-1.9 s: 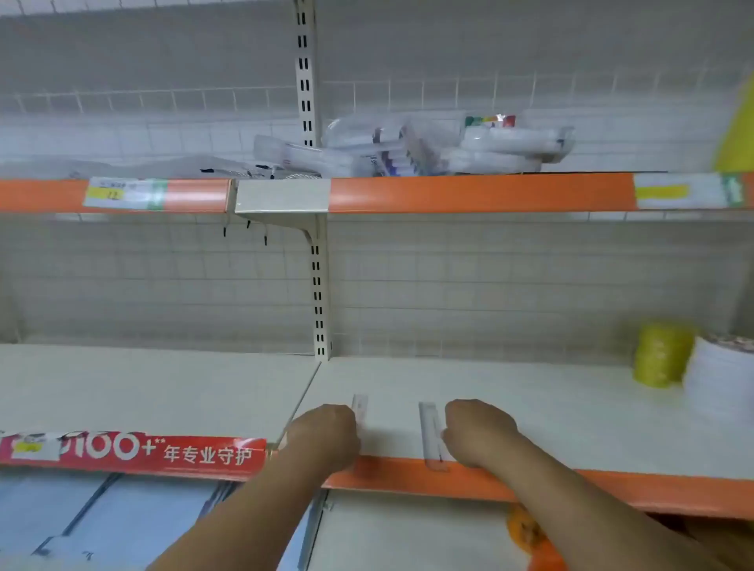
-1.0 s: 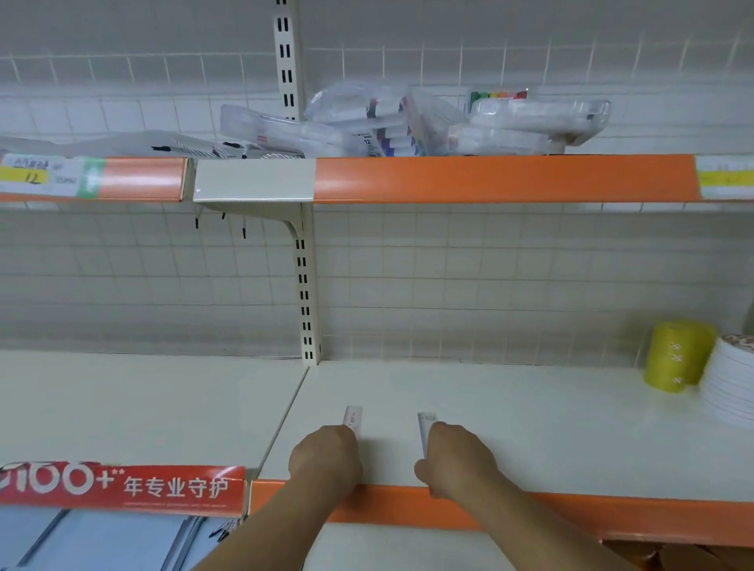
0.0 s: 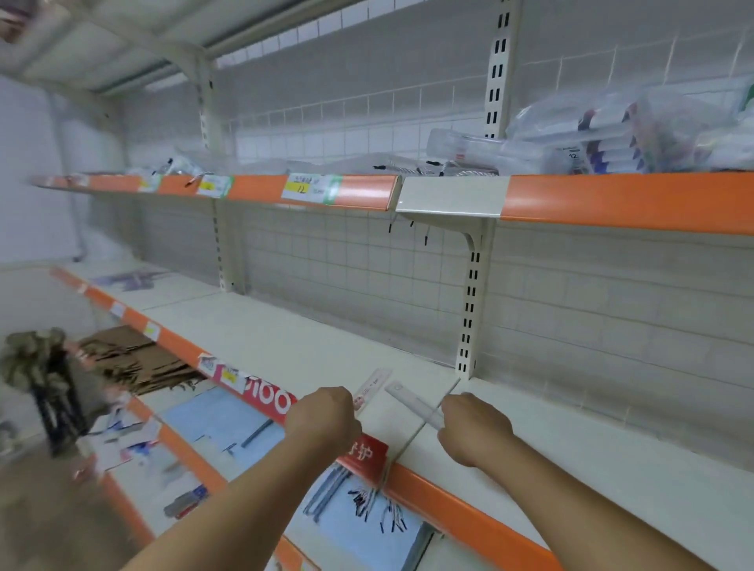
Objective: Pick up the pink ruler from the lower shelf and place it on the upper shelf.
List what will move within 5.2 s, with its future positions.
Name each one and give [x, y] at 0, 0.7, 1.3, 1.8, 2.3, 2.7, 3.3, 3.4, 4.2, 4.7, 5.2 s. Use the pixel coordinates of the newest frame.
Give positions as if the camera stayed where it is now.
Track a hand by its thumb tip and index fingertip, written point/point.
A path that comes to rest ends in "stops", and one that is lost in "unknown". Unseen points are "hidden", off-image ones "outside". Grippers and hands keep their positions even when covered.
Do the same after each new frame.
pink ruler: [370, 389] [117, 397] [27, 356] [10, 318] outside outside [47, 259] [70, 260] [132, 272] [128, 275] [120, 277]
gray ruler: [415, 404] [173, 390] [77, 351] [48, 315] [14, 290] [18, 283] [74, 267] [93, 269] [137, 280] hidden hidden
left hand: [347, 414]/[340, 417] [82, 426]/[74, 429] outside outside outside outside [33, 267]/[33, 271] [56, 268]/[58, 270] [120, 274]/[124, 276] [122, 272]/[121, 275] [109, 279]/[114, 278]
right hand: [451, 428]/[451, 421] [217, 405]/[212, 406] [112, 361]/[108, 361] [77, 321]/[79, 321] [37, 299]/[36, 298] [35, 289]/[33, 290] [82, 272]/[88, 273] [99, 272]/[108, 272] [135, 280]/[144, 284] [140, 271]/[147, 272] [128, 280]/[133, 273]

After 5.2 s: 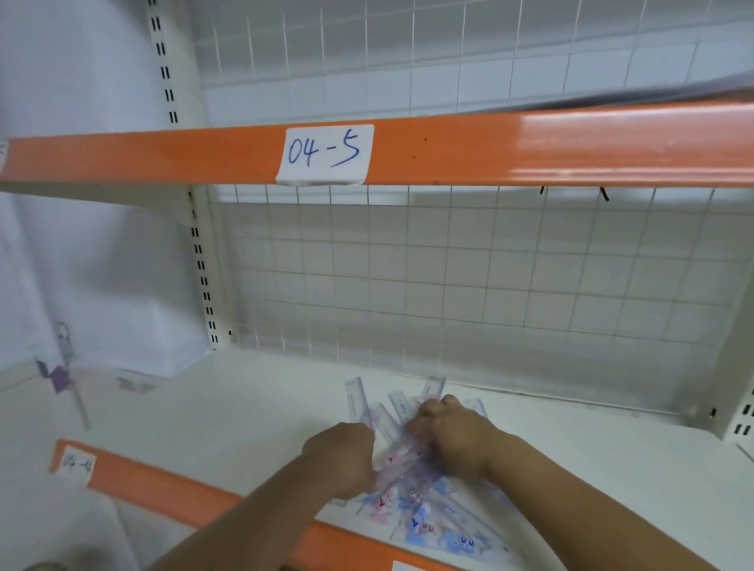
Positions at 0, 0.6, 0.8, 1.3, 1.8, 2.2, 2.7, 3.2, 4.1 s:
pink ruler: [396, 454] [395, 458] [395, 456] [406, 435] [485, 454] [665, 517] outside outside outside
left hand: [378, 475]/[358, 457] [365, 478]/[354, 457] [366, 484]/[353, 455] [372, 446]/[369, 427] [415, 447]/[412, 438] [538, 484]/[533, 475] outside outside outside
right hand: [424, 457]/[401, 426] [422, 449]/[397, 427] [417, 455]/[399, 427] [442, 445]/[427, 418] [530, 464]/[524, 433] [723, 532]/[691, 486] outside outside outside

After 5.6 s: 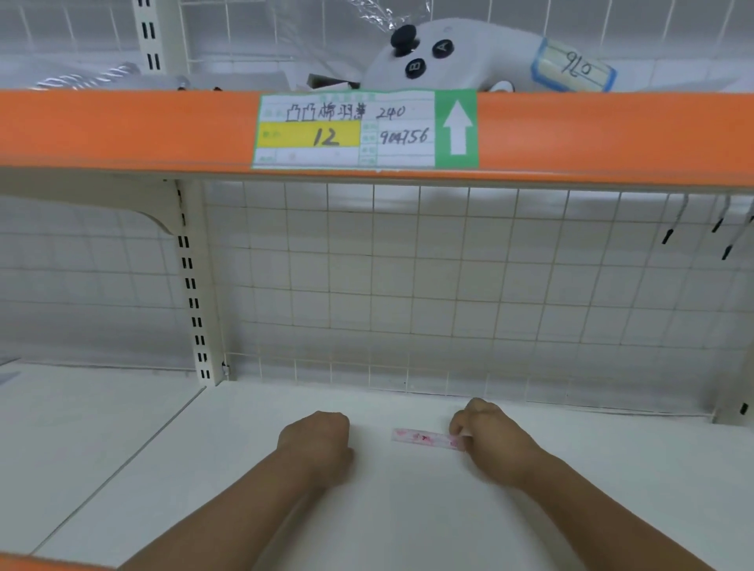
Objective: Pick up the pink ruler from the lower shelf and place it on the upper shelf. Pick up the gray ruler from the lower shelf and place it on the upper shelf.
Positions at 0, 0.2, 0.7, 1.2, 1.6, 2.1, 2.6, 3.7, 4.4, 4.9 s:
pink ruler: [430, 439] [412, 436] [461, 444] stops
gray ruler: hidden hidden hidden hidden hidden outside outside outside [153, 503] [273, 457]
left hand: [345, 442]/[339, 436] [325, 438]/[317, 431] [120, 465]/[119, 456] outside outside outside outside outside [117, 496]/[141, 467] [223, 448]/[234, 431]
right hand: [464, 434]/[448, 430] [415, 426]/[413, 424] [186, 436]/[193, 421] outside outside outside outside [5, 438]/[30, 411] [244, 499]/[251, 459] [335, 462]/[338, 431]

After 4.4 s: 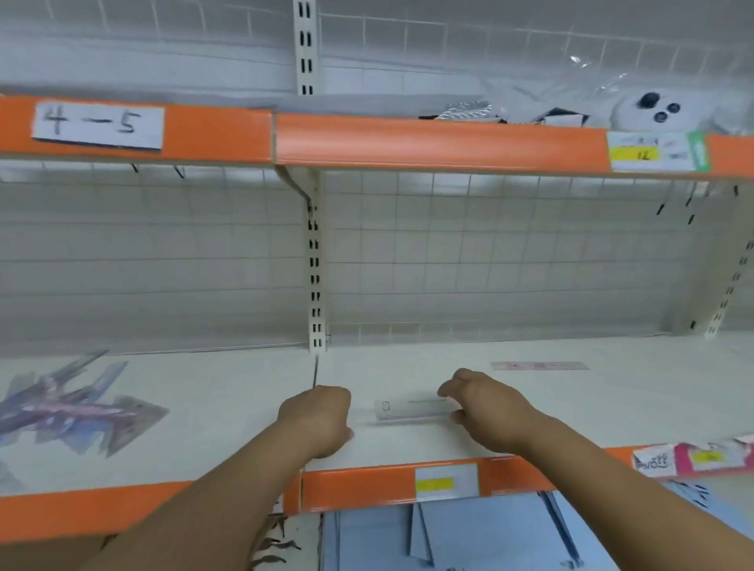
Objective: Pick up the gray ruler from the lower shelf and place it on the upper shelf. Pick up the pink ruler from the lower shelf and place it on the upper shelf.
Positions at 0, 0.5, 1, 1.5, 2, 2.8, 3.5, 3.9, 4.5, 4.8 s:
gray ruler: [416, 410] [456, 384] [434, 367] [423, 371] stops
left hand: [352, 423]/[347, 405] [397, 386]/[390, 375] [386, 368]/[381, 360] [382, 367]/[373, 360] [381, 371]/[371, 363] [350, 377]/[337, 371] [64, 454]/[58, 435] outside outside outside
right hand: [453, 406]/[436, 384] [489, 380]/[475, 362] [461, 363]/[448, 348] [451, 364]/[438, 358] [448, 365]/[441, 361] [391, 358]/[389, 362] [162, 408]/[166, 411] [86, 415]/[96, 425] [83, 417]/[105, 401] [96, 403]/[109, 394]

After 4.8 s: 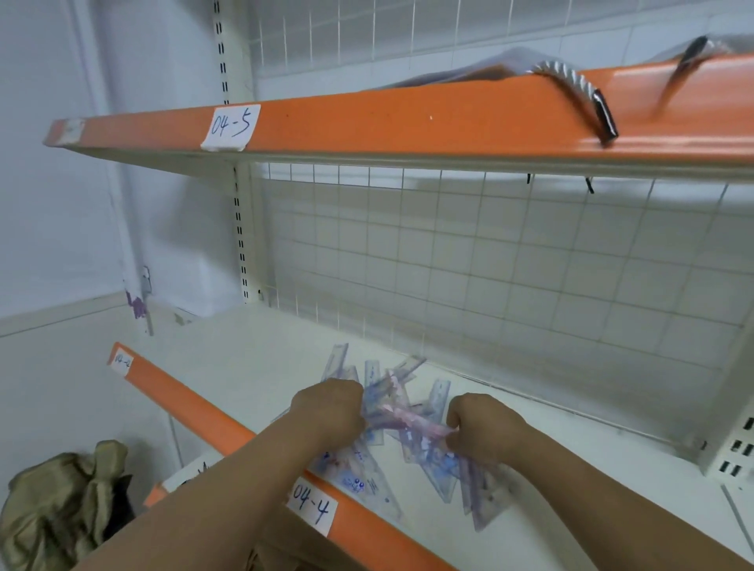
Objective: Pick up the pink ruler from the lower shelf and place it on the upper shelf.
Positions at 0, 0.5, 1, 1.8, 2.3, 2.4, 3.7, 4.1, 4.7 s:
pink ruler: [417, 421] [411, 407] [396, 419] [405, 418] [423, 438] [442, 456] hidden hidden outside
left hand: [362, 413]/[357, 401] [376, 410]/[363, 390] [383, 427]/[377, 381] [374, 411]/[376, 390] [367, 421]/[373, 415] [387, 434]/[398, 420] outside outside outside
right hand: [446, 435]/[453, 425] [449, 421]/[457, 408] [445, 419]/[432, 419] [442, 426]/[436, 397] [488, 454]/[482, 433] [520, 478]/[509, 453] unknown

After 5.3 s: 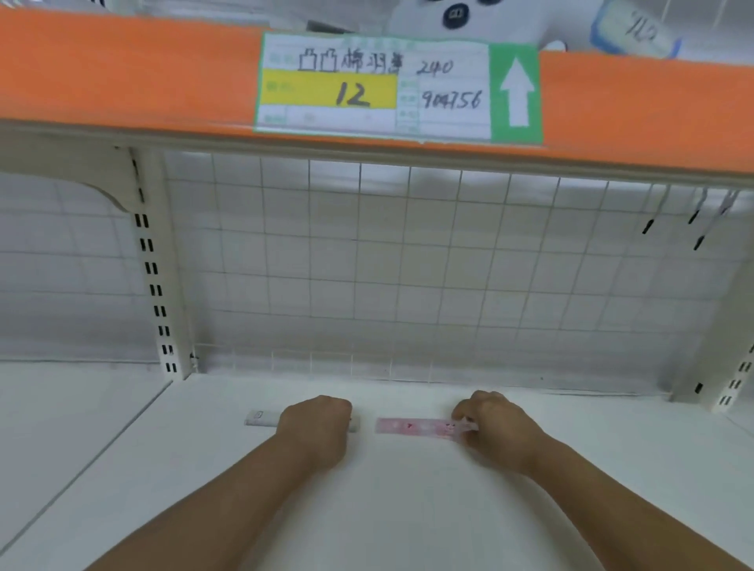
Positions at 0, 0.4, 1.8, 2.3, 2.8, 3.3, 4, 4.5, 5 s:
pink ruler: [424, 426] [426, 430] [418, 456] hidden hidden hidden hidden hidden hidden
left hand: [332, 425]/[340, 422] [338, 435]/[342, 427] [54, 562]/[45, 559] outside outside outside outside outside outside
right hand: [461, 423]/[450, 411] [456, 426]/[449, 418] [143, 526]/[180, 523] outside outside outside outside outside outside

